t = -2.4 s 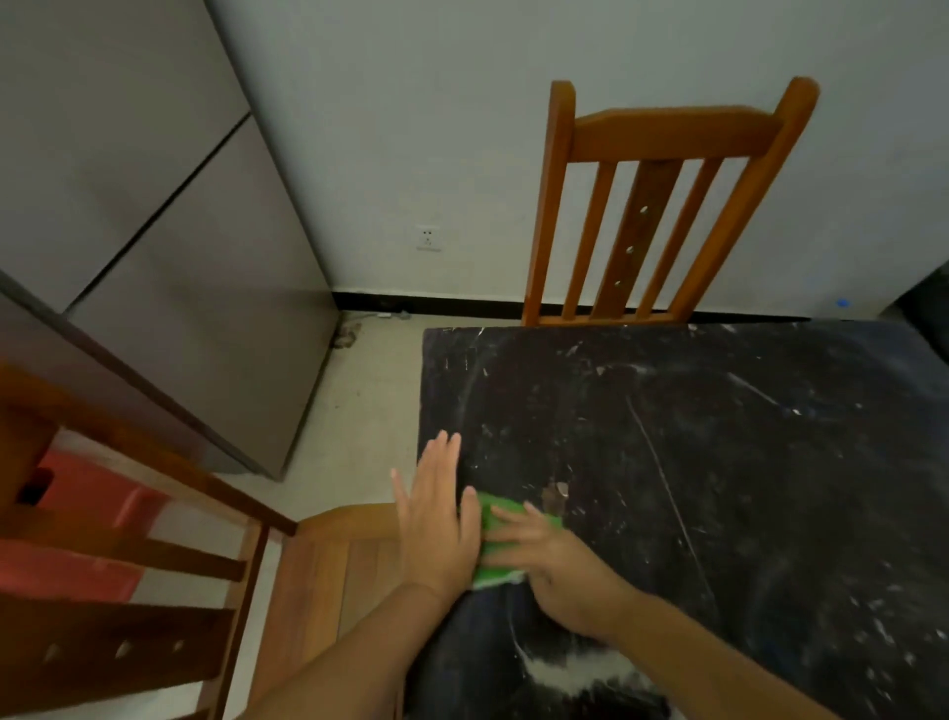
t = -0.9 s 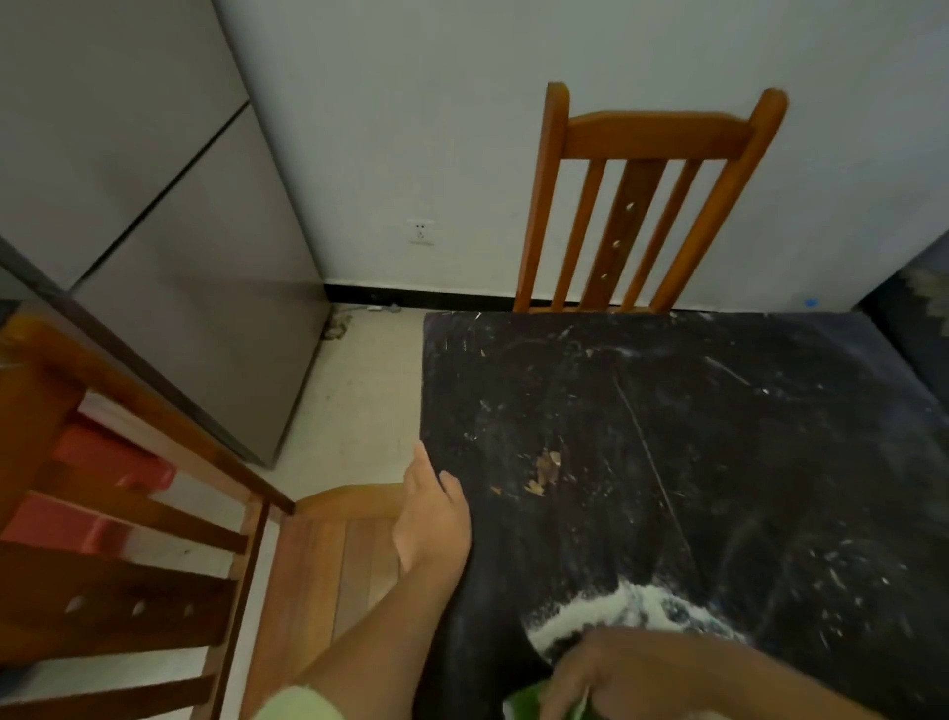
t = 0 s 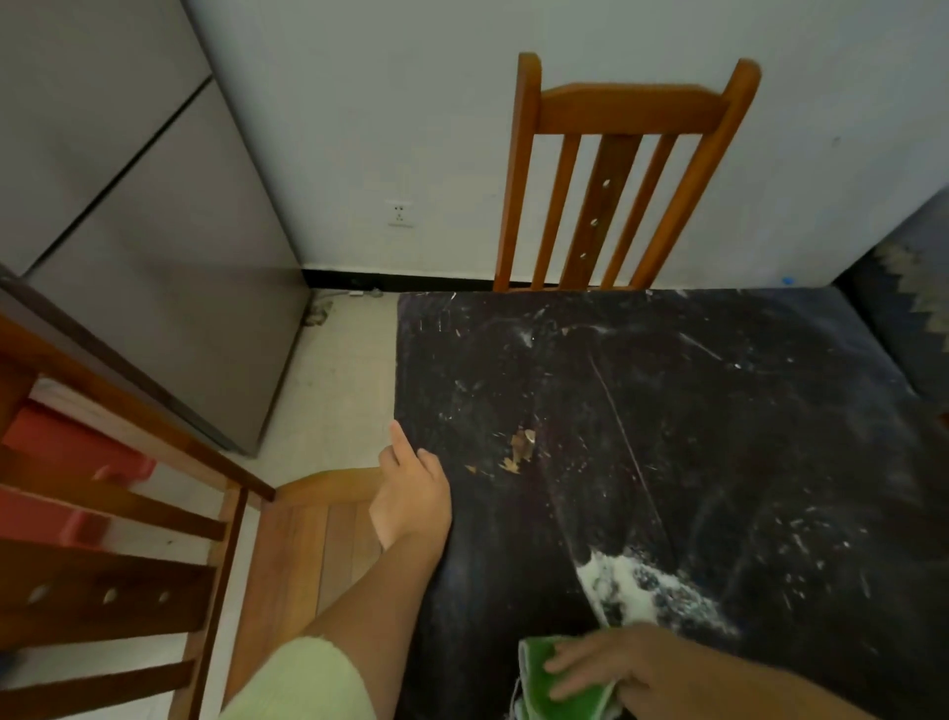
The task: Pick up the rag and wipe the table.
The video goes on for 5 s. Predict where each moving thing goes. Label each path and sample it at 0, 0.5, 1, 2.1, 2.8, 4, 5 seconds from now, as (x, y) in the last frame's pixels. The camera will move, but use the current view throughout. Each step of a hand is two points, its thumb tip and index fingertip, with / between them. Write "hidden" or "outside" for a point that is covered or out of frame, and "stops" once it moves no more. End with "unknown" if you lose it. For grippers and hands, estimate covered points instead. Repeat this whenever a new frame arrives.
green rag with white edging: (560, 681) (500, 387) (540, 382) (578, 380) (667, 414) outside (855, 553)
left hand: (418, 449)/(388, 422) (421, 445)/(385, 417) (422, 449)/(392, 418) (422, 446)/(389, 419) (561, 499)/(536, 463) (555, 495)/(537, 454) (553, 491)/(534, 451)
right hand: (573, 689)/(558, 618) (536, 383)/(499, 378) (574, 371)/(534, 366) (615, 394)/(576, 380) (714, 424)/(669, 403) outside/(720, 704) (894, 615)/(852, 564)

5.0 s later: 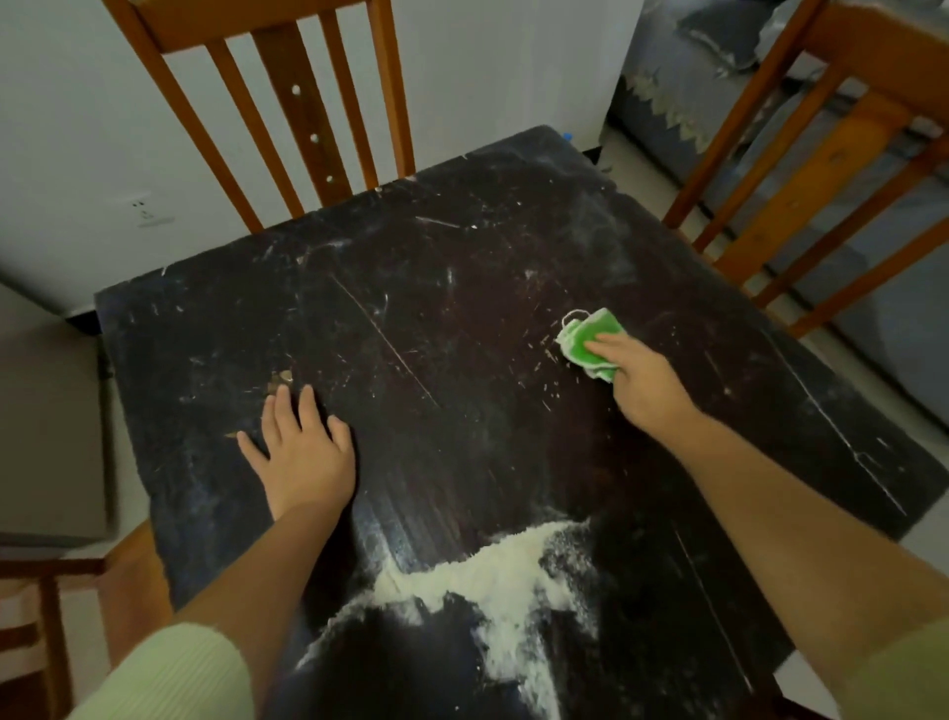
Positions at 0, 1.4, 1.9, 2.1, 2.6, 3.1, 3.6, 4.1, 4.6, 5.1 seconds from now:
green rag with white edging: (593, 343) (607, 541) (756, 549) (644, 690) (713, 522) (707, 419) (526, 563) (611, 553) (775, 352) (500, 554)
left hand: (328, 417)/(301, 389) (335, 416)/(311, 389) (333, 416)/(311, 388) (334, 416)/(313, 388) (340, 420)/(322, 390) (463, 429)/(453, 391) stops
right hand: (628, 377)/(596, 353) (629, 593)/(614, 531) (787, 604)/(762, 561) outside/(636, 683) (720, 566)/(714, 518) (734, 442)/(718, 408) (553, 590)/(509, 538) (627, 599)/(590, 533) (776, 384)/(768, 343) (511, 585)/(466, 541)

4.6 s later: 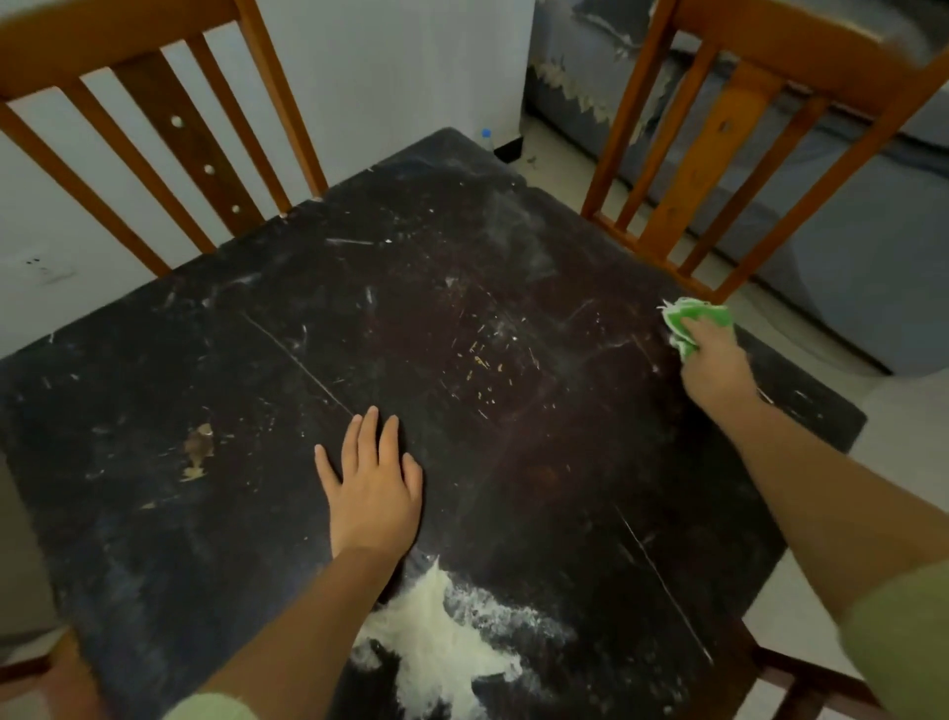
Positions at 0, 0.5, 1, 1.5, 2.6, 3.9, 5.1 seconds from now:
green rag with white edging: (694, 324) (449, 578) (444, 450) (535, 367) (594, 368) (396, 373) outside
left hand: (404, 449)/(387, 411) (400, 451)/(389, 416) (261, 514)/(261, 483) (281, 509)/(267, 476) (261, 554)/(239, 514) (264, 559)/(255, 527) (152, 649)/(144, 592)
right hand: (699, 354)/(687, 315) (465, 607)/(413, 572) (470, 481)/(440, 425) (549, 385)/(535, 351) (613, 388)/(593, 366) (428, 395)/(391, 377) (399, 693)/outside

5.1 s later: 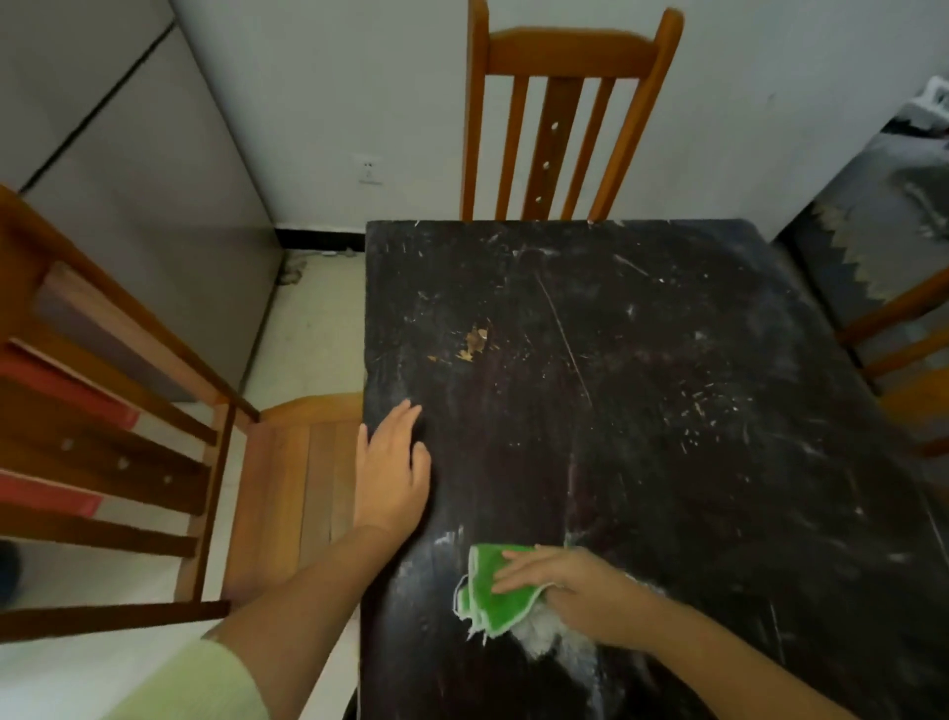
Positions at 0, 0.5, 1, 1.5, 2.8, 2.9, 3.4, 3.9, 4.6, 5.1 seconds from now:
green rag with white edging: (500, 588) (421, 434) (527, 527) (527, 545) (702, 514) (690, 540) (679, 644) (555, 707) (664, 627) (796, 581)
left hand: (417, 441)/(417, 406) (382, 489)/(372, 446) (430, 484)/(431, 450) (452, 499)/(441, 471) (511, 510)/(504, 470) (516, 509)/(509, 466) (518, 508)/(515, 464) (518, 511)/(517, 467) (522, 505)/(519, 460) (525, 506)/(518, 458)
right hand: (547, 585)/(493, 584) (452, 458)/(412, 438) (545, 503)/(507, 506) (571, 571)/(521, 553) (734, 549)/(700, 512) (720, 591)/(686, 547) (701, 668)/(687, 618) outside/(531, 678) (655, 678)/(642, 602) (809, 603)/(803, 568)

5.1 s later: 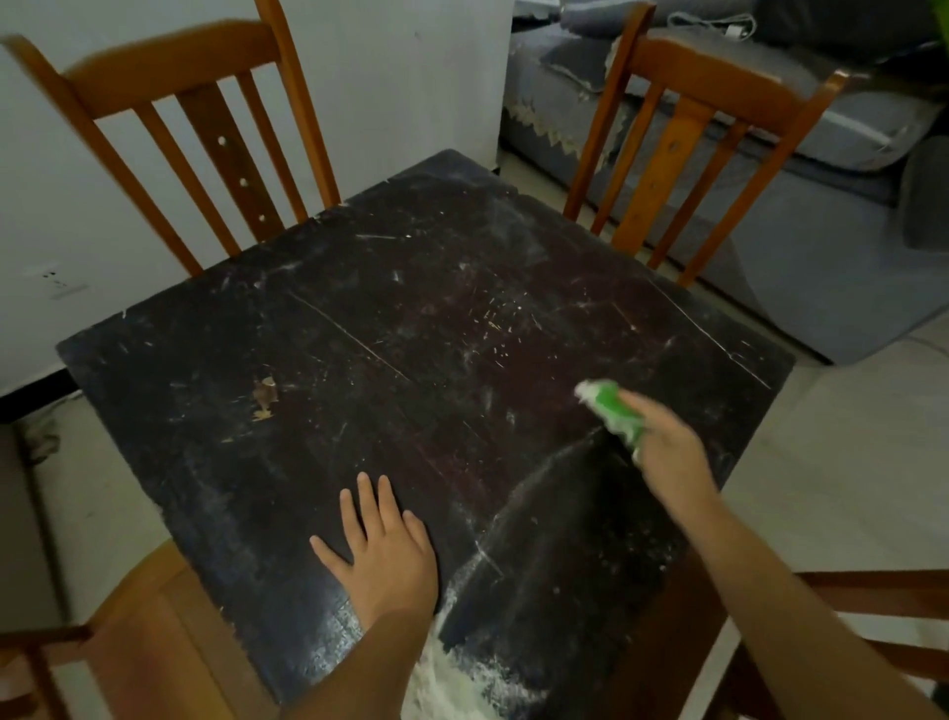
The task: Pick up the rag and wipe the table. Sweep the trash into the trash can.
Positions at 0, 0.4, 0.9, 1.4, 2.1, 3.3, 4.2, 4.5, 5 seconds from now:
green rag with white edging: (614, 411) (495, 432) (492, 564) (506, 560) (604, 336) (568, 659) (548, 597) (559, 667) outside
left hand: (401, 509)/(372, 472) (397, 507)/(372, 470) (391, 515)/(377, 471) (397, 517)/(380, 474) (394, 511)/(376, 490) (366, 576)/(363, 528) (372, 583)/(367, 530) (359, 603)/(354, 548) outside
right hand: (628, 421)/(613, 398) (522, 463)/(483, 436) (506, 584)/(478, 574) (535, 572)/(495, 553) (612, 338)/(611, 315) (606, 678)/(563, 635) (543, 658)/(519, 603) (518, 677)/(495, 609) outside

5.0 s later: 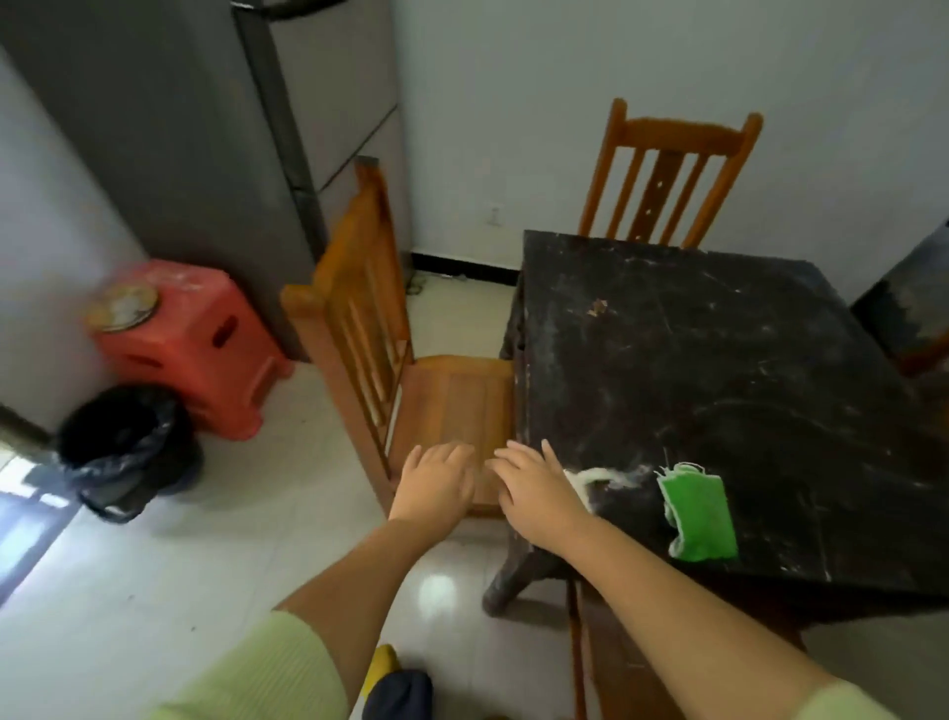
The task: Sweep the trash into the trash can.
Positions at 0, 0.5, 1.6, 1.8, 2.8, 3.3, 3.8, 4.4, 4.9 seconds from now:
trash can with black liner: (128, 445) (128, 445) (128, 445) (128, 445) (115, 433) (35, 395) (12, 403) (153, 580) (300, 623)
left hand: (467, 465)/(474, 441) (35, 589)/(62, 543) outside outside (76, 472)/(77, 465) outside outside (71, 578)/(94, 564) (236, 610)/(246, 601)
right hand: (501, 475)/(482, 450) (166, 549)/(143, 518) (25, 339)/(18, 342) (59, 348)/(57, 351) (171, 426)/(174, 422) (106, 392)/(118, 392) (80, 422)/(95, 421) (192, 666)/(208, 658) (379, 693)/(383, 691)

